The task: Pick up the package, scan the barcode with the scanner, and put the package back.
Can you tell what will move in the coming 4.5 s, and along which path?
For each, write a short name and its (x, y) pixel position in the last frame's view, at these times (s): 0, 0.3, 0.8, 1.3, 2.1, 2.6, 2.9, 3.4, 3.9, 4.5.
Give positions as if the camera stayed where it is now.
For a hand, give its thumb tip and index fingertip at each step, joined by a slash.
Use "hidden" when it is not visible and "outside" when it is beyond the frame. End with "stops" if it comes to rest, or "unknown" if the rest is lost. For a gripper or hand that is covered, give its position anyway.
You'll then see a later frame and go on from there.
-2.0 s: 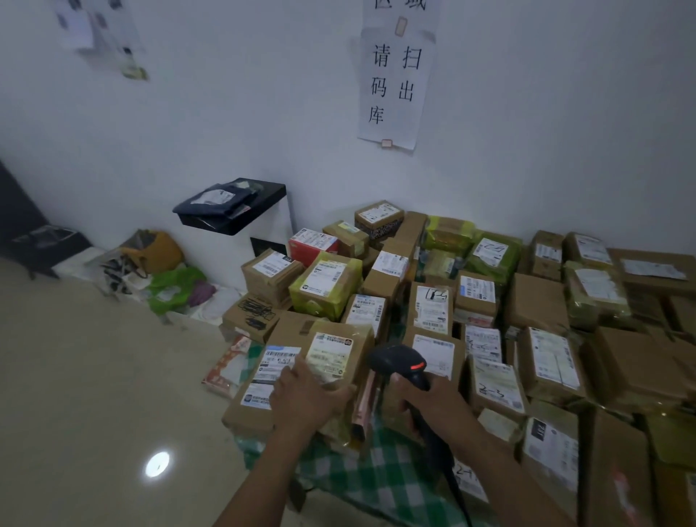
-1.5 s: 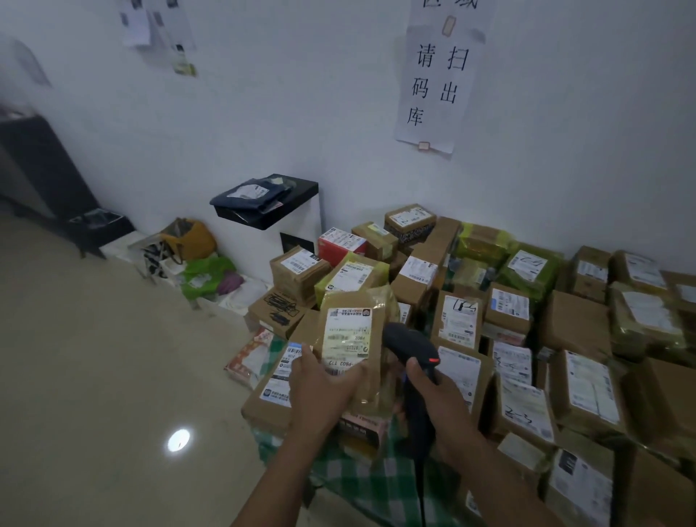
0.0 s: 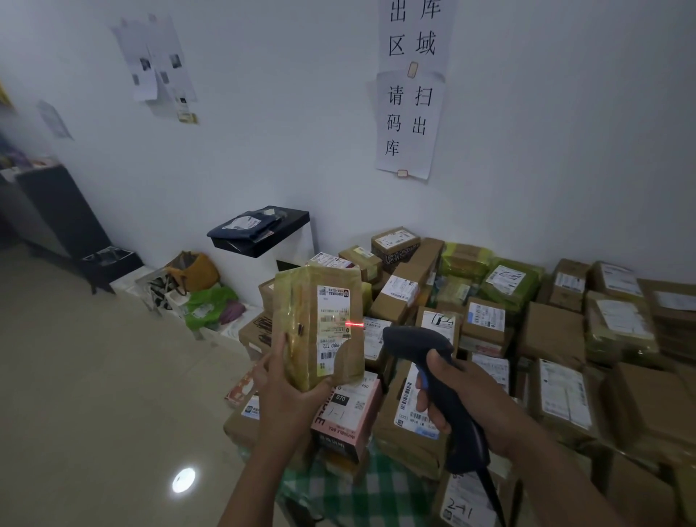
black handheld barcode scanner: (431, 364) (441, 365) (504, 356) (467, 348) (402, 375) (388, 365) (389, 361) (402, 362) (388, 366) (357, 365)
yellow-taped box with yellowish label: (319, 328) (329, 330) (426, 352) (447, 343) (418, 334) stops
pink carton: (348, 413) (348, 413) (348, 413) (348, 413) (341, 377) (342, 351) (323, 346) (312, 349) (307, 357) (278, 361)
left hand: (334, 380)/(280, 328) (344, 382)/(290, 329) (404, 376)/(392, 357) (414, 370)/(415, 366) (360, 416)/(314, 380) (342, 381)/(328, 349) (324, 385)/(299, 349) (319, 386)/(294, 354) (310, 392)/(283, 358) (252, 362)/(251, 361)
right hand: (426, 352)/(416, 390) (435, 353)/(426, 391) (500, 345)/(481, 378) (448, 346)/(460, 381) (385, 385)/(394, 384) (373, 367)/(375, 376) (377, 356)/(372, 377) (391, 349)/(388, 391) (376, 356)/(378, 392) (344, 359)/(352, 392)

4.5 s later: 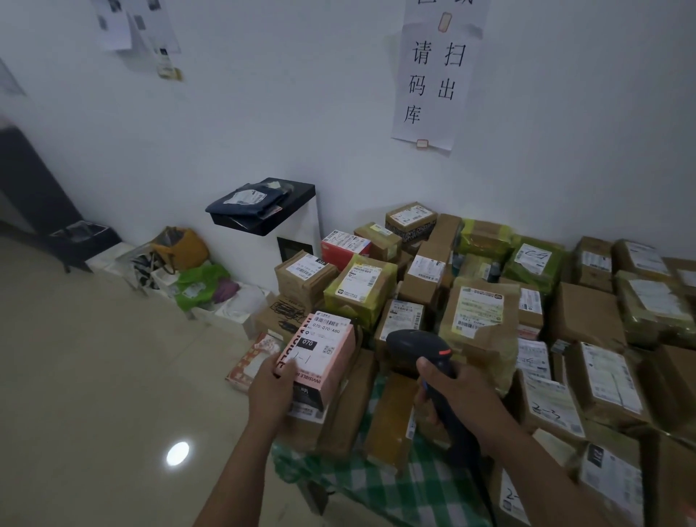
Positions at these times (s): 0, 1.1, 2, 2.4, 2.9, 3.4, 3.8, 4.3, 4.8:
black handheld barcode scanner: (428, 364) (497, 433) (479, 436) (485, 435) (501, 429) (470, 396) (461, 384) (501, 378) (573, 347)
pink carton: (316, 354) (312, 357) (312, 357) (312, 357) (312, 357) (320, 349) (325, 348) (394, 404) (411, 429)
slim orange-brown box: (393, 422) (398, 417) (381, 423) (381, 428) (396, 424) (411, 430) (411, 430) hidden hidden
left hand: (289, 357)/(284, 355) (409, 440)/(366, 422) (344, 427)/(333, 415) (356, 433)/(334, 420) (396, 461)/(369, 432) (334, 377)/(302, 351) (340, 377)/(292, 350) (416, 439)/(364, 396) (464, 329)/(437, 318)
right hand: (418, 360)/(419, 393) (482, 440)/(488, 458) (470, 443)/(467, 441) (474, 444)/(477, 454) (489, 436)/(498, 455) (457, 402)/(466, 422) (447, 387)/(458, 418) (487, 382)/(492, 413) (553, 341)/(545, 356)

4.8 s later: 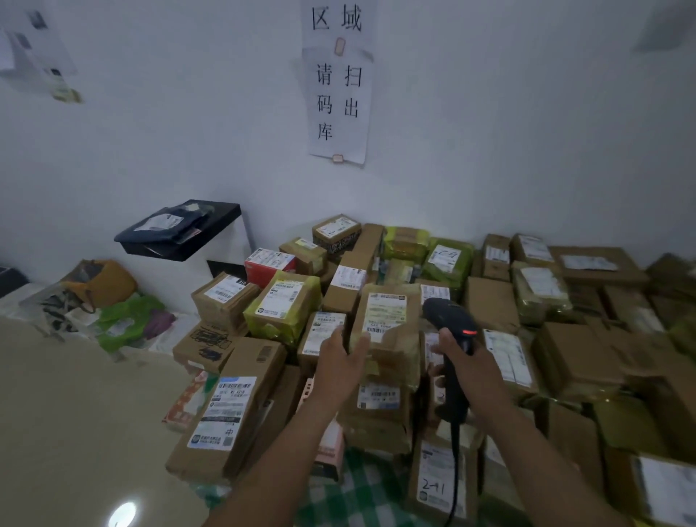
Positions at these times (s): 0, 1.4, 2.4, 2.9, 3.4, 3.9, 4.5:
black handheld barcode scanner: (456, 335) (365, 345) (384, 294) (380, 285) (408, 280) (397, 276) (395, 280)
yellow-taped box with yellowish label: (386, 329) (311, 408) (300, 389) stops
brown box with wide white label: (323, 337) (323, 337) (332, 327) (339, 303) (361, 282) (325, 275) (321, 272)
left hand: (367, 331)/(348, 323) (300, 373)/(291, 359) (350, 346)/(314, 307) (346, 312)/(310, 294) (352, 299)/(344, 266) (315, 281)/(306, 254) (311, 279)/(304, 250)
right hand: (439, 331)/(435, 346) (350, 344)/(356, 368) (371, 292)/(375, 312) (371, 279)/(366, 296) (402, 276)/(394, 282) (386, 287)/(393, 280) (385, 292)/(391, 286)

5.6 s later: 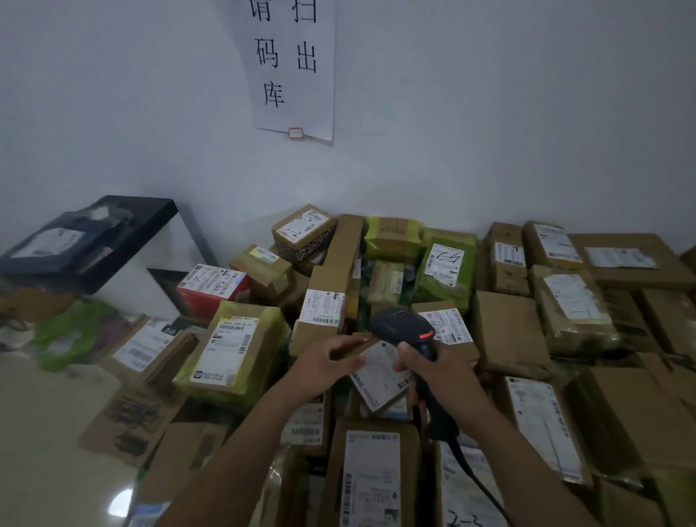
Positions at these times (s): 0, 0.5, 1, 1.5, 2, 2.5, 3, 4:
black handheld barcode scanner: (413, 338) (407, 334) (402, 330) (408, 330) (409, 330) (409, 330) (399, 335) (379, 394)
brown box with black 010 label: (306, 422) (303, 413) (308, 413) (313, 421) (320, 422) (321, 422) (310, 411) (304, 366)
left hand: (363, 358)/(364, 339) (318, 403)/(312, 378) (311, 420)/(303, 363) (311, 416)/(309, 367) (313, 415)/(314, 386) (314, 430)/(312, 413) (301, 403)/(298, 396) (291, 377)/(285, 358)
right hand: (397, 343)/(399, 363) (391, 342)/(401, 363) (387, 338)/(395, 354) (394, 337)/(404, 362) (395, 335)/(402, 357) (394, 335)/(404, 359) (384, 343)/(396, 366) (356, 392)/(384, 425)

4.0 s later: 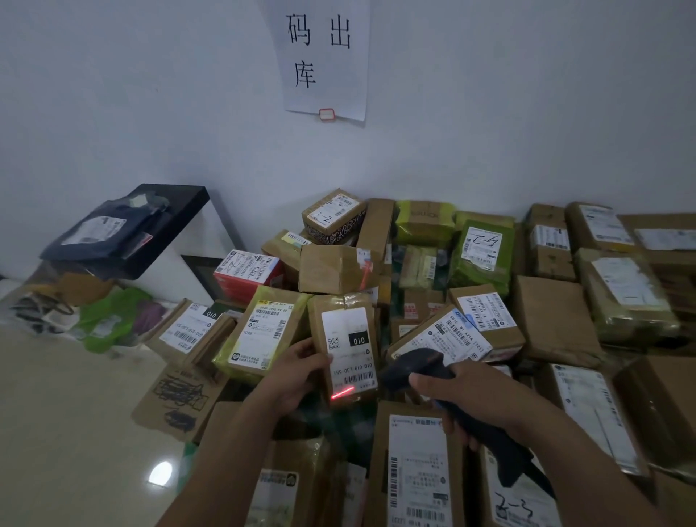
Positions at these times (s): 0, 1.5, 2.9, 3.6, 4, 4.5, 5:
black handheld barcode scanner: (430, 377) (454, 323) (455, 328) (445, 327) (434, 331) (434, 327) (446, 285)
brown box with wide white label: (440, 342) (440, 342) (330, 391) (353, 390) (359, 388) (356, 392) (353, 392)
brown box with black 010 label: (346, 349) (347, 404) (337, 439) hidden hidden hidden hidden
long brown box with wraparound label: (337, 269) (337, 269) (337, 269) (337, 269) (337, 269) (337, 269) (350, 290)
left hand: (332, 359)/(326, 341) (354, 366)/(354, 365) (332, 351)/(327, 356) (332, 360)/(322, 373) (363, 425)/(336, 347) (355, 378)/(339, 373) (373, 331)/(319, 300)
right hand: (407, 375)/(435, 409) (436, 331)/(446, 349) (435, 336)/(440, 345) (427, 337)/(431, 341) (418, 339)/(423, 349) (419, 337)/(423, 342) (429, 294)/(442, 310)

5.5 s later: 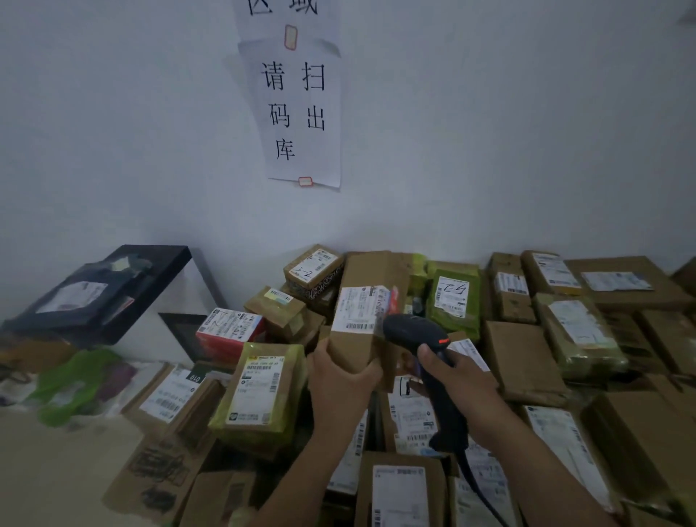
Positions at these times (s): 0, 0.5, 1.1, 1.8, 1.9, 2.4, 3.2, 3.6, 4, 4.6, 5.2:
black handheld barcode scanner: (426, 348) (478, 386) (482, 411) (454, 405) (453, 397) (493, 302) (471, 310) (408, 323) (416, 319) (432, 322) (471, 334)
long brown box with wraparound label: (364, 310) (409, 348) (324, 349) (317, 339) (322, 336) (415, 357) (471, 327) (479, 317) stops
small taped brown box: hidden (330, 376) (330, 376) (330, 376) (330, 376) (330, 376) (330, 376) (344, 377) (344, 381) (368, 315) (381, 341)
left hand: (379, 359)/(329, 331) (405, 405)/(382, 348) (353, 415)/(312, 371) (338, 407)/(295, 360) (342, 404)/(299, 357) (400, 382)/(383, 370) (427, 329)/(433, 333) (351, 378)/(345, 360) (357, 398)/(351, 357) (393, 327)/(349, 303) (386, 368)/(349, 319)
right hand: (416, 349)/(408, 355) (477, 386)/(450, 373) (466, 411)/(470, 445) (443, 409)/(446, 435) (445, 403)/(446, 430) (481, 297)/(481, 336) (459, 302)/(458, 337) (393, 326)/(404, 353) (403, 325)/(413, 343) (427, 322)/(416, 338) (467, 329)/(443, 349)

